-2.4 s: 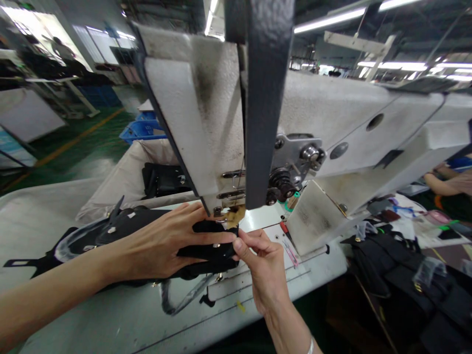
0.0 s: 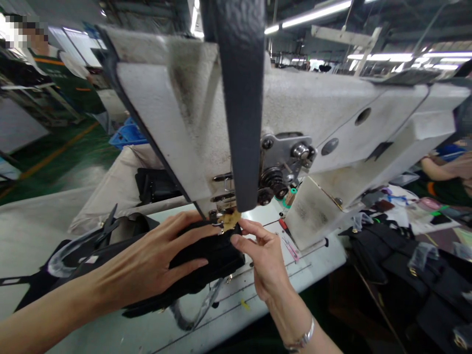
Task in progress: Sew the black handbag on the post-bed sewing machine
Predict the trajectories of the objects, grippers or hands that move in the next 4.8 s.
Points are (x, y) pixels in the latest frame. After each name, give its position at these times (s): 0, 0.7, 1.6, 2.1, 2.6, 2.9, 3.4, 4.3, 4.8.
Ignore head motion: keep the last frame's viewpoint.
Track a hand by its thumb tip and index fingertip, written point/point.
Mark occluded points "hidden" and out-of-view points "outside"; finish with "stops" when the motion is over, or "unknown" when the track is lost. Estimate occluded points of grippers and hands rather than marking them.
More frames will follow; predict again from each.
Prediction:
black handbag: (176, 263) (172, 261) (172, 264) (172, 262) (173, 263) (173, 265) (175, 264) (162, 287) (154, 286)
left hand: (201, 254)/(219, 227) (200, 250)/(223, 238) (198, 249)/(228, 238) (200, 247)/(228, 235) (203, 245)/(230, 230) (202, 245)/(230, 230) (203, 247)/(228, 230) (203, 259)/(224, 230) (189, 273)/(215, 230)

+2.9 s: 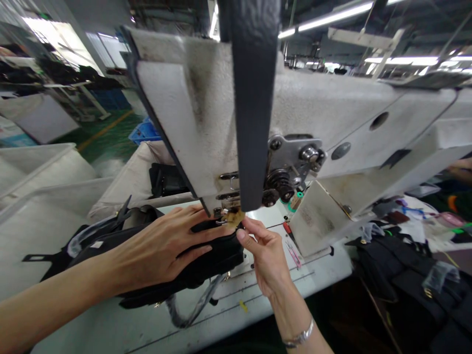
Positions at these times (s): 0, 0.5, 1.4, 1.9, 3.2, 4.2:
black handbag: (177, 258) (179, 257) (165, 278) (158, 276) (200, 289) (206, 295)
left hand: (206, 241)/(234, 229) (206, 243)/(231, 229) (205, 255)/(228, 229) (191, 267)/(219, 227) (210, 266)/(229, 233) (218, 268)/(230, 230)
right hand: (239, 232)/(242, 219) (238, 234)/(241, 224) (237, 242)/(240, 226) (238, 244)/(241, 227) (250, 251)/(248, 235) (245, 276)/(236, 272)

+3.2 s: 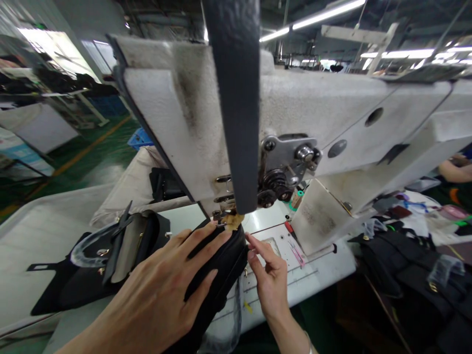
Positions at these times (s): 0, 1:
right hand: (252, 252)/(249, 237) (249, 277)/(240, 274)

